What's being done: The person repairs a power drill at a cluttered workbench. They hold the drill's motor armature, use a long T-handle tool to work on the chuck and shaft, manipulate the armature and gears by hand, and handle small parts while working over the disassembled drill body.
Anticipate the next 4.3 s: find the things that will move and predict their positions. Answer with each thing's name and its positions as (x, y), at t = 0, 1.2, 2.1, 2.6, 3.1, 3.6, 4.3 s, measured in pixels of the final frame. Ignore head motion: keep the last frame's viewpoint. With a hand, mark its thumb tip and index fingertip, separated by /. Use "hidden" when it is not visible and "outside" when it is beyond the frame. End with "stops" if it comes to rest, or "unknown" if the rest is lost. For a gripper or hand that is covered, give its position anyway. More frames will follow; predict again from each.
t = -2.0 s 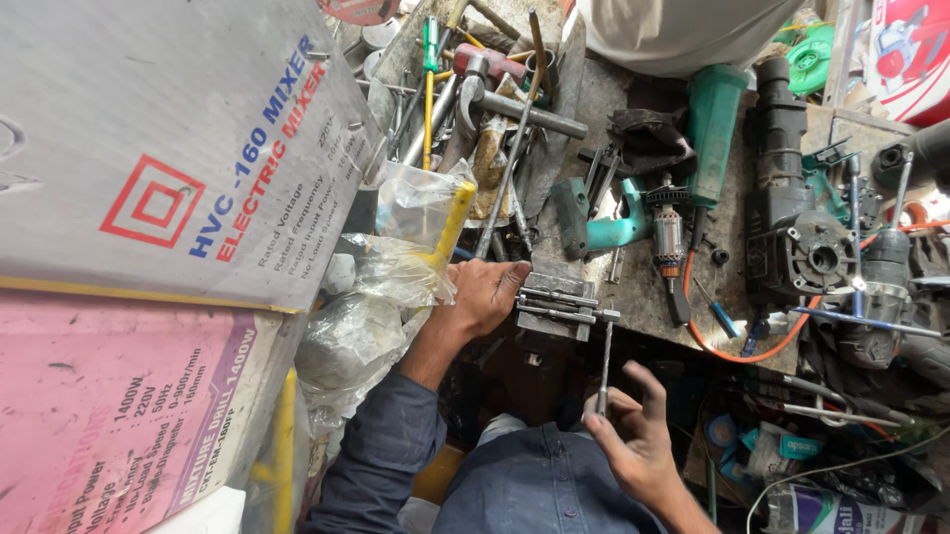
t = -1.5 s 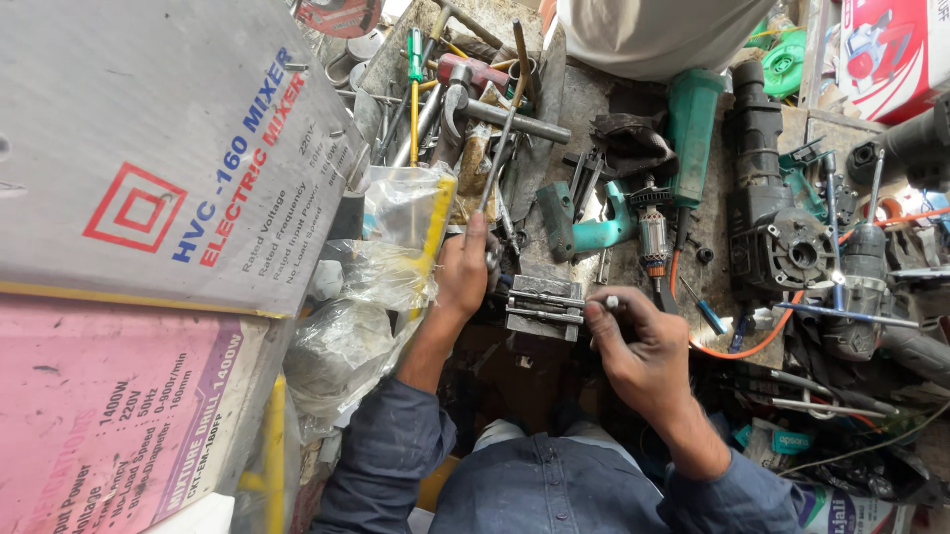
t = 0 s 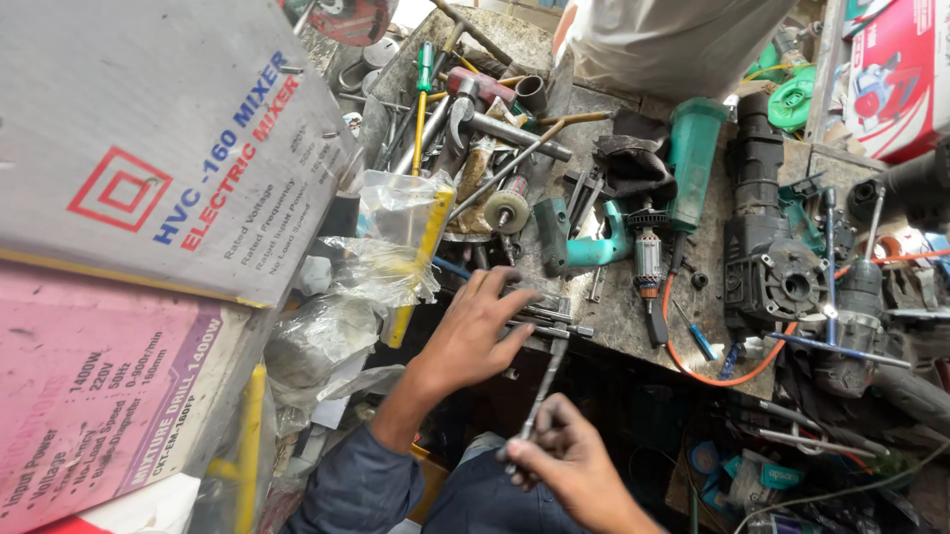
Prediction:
small metal bearing puller: (546, 320) (556, 324) (523, 304) (633, 305) (632, 289) stops
steel vise handle: (540, 398) (544, 389) (534, 379) hidden hidden hidden hidden
left hand: (531, 330)/(540, 292) (535, 336)/(554, 301) (520, 318)/(529, 283) (645, 312)/(650, 298) (645, 288)/(647, 286) (655, 298)/(663, 293) (651, 310)/(619, 296)
right hand: (522, 445)/(542, 435) (535, 374)/(551, 387) (545, 390)/(561, 391) (731, 353)/(736, 333) (671, 319)/(672, 304) (669, 321)/(662, 312) (717, 350)/(704, 348)

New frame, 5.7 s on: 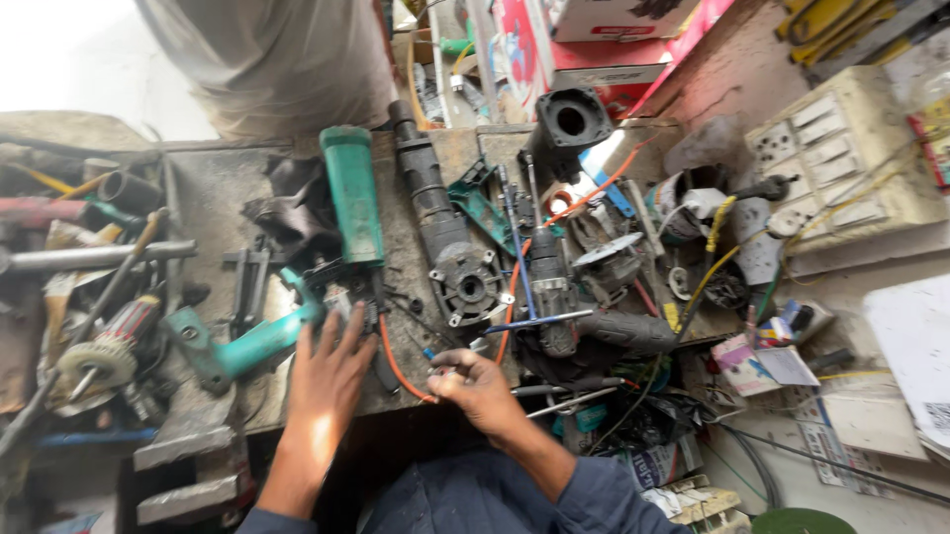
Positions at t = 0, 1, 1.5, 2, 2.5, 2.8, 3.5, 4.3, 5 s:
drill motor armature with black fan: (361, 297) (331, 305) (407, 398) (405, 401) (400, 398) (400, 396) (359, 375) (316, 363) (323, 366)
left hand: (353, 372)/(372, 332) (295, 313)/(288, 288) (414, 410)/(400, 397) (411, 408)/(388, 403) (410, 404)/(385, 399) (408, 403)/(384, 401) (393, 361)/(378, 370) (362, 342)/(339, 367) (368, 345)/(354, 362)
right hand: (436, 380)/(433, 364) (465, 368)/(458, 349) (424, 398)/(416, 373) (388, 424)/(382, 396) (379, 426)/(373, 389) (383, 416)/(380, 388) (580, 302)/(589, 283) (733, 283)/(736, 257) (711, 283)/(725, 261)

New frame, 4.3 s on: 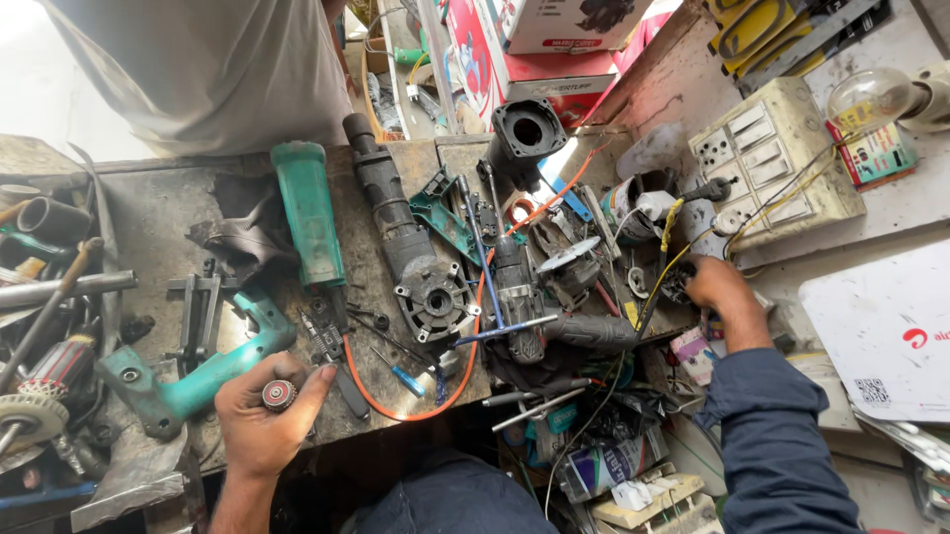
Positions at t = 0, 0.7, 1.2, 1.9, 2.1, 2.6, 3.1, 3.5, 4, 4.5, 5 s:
drill motor armature with black fan: (278, 395) (287, 396) (293, 395) (299, 400) (299, 401) (303, 401) (298, 406) (300, 406) (309, 404) (309, 400) (321, 397)
left hand: (327, 370)/(303, 399) (334, 373)/(320, 392) (340, 372)/(326, 393) (344, 377)/(328, 398) (344, 379)/(331, 399) (346, 379)/(330, 399) (342, 383)/(328, 404) (344, 381)/(332, 401) (352, 380)/(342, 396) (351, 377)/(341, 394) (365, 375)/(355, 390)
right hand: (685, 280)/(687, 255) (666, 281)/(677, 260) (682, 275)/(688, 252) (694, 284)/(693, 262) (696, 290)/(693, 264) (693, 272)/(693, 252) (685, 300)/(696, 274) (680, 275)/(686, 258) (686, 288)/(697, 269) (686, 275)/(688, 263) (689, 271)/(686, 263)

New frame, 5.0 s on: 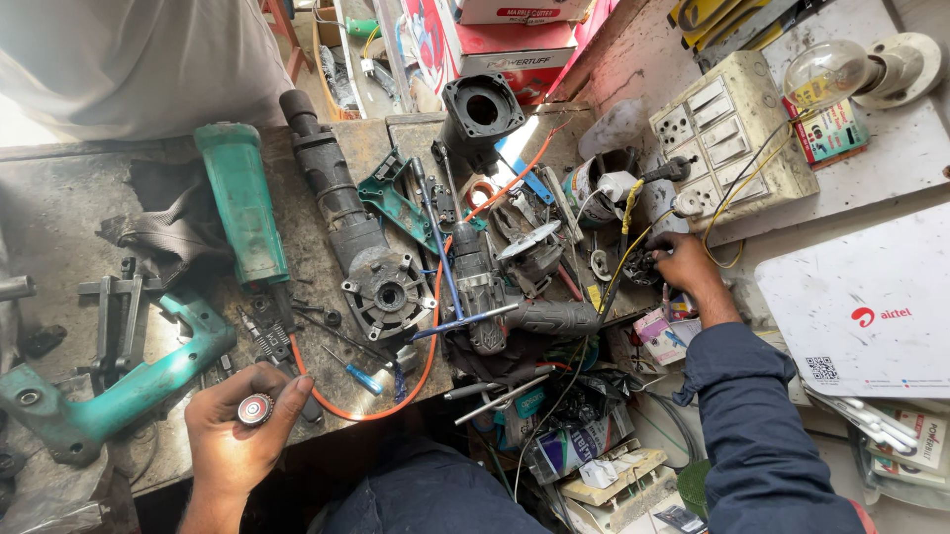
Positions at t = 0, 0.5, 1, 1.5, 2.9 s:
drill motor armature with black fan: (254, 409) (261, 404) (264, 391) (276, 391) (293, 379)
left hand: (305, 381)/(294, 399) (313, 381)/(304, 395) (316, 369)/(309, 385) (325, 369)/(319, 384) (338, 360)/(331, 374)
right hand: (650, 252)/(647, 243) (631, 252)/(630, 234) (638, 265)/(634, 241) (631, 270)/(633, 238) (638, 281)/(647, 265)

